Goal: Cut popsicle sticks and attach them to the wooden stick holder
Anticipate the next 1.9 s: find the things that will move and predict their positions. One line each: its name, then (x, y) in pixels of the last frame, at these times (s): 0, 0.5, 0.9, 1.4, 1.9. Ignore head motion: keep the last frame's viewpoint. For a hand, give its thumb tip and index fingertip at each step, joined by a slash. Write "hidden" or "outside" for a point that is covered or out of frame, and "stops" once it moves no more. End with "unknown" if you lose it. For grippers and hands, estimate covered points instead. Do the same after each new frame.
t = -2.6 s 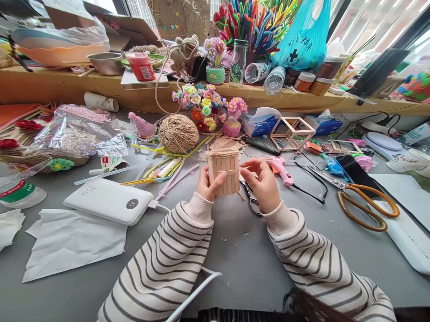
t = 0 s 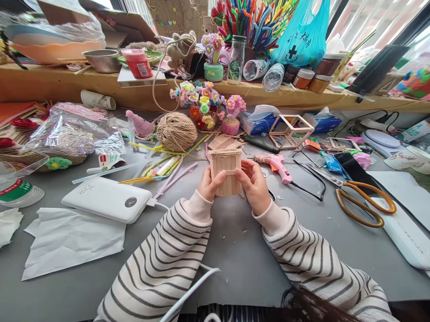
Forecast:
wooden popsicle stick holder: (226, 172) (226, 172) (223, 172) (224, 172) (211, 167)
short cut popsicle stick piece: (230, 173) (229, 173) (227, 173) (228, 173) (216, 167)
left hand: (224, 171)/(223, 163) (224, 171)/(224, 162) (222, 169)/(221, 163) (223, 170)/(221, 163) (212, 165)/(208, 160)
right hand: (236, 170)/(240, 162) (236, 170)/(239, 163) (238, 170)/(238, 163) (235, 172)/(238, 163) (252, 161)/(252, 156)

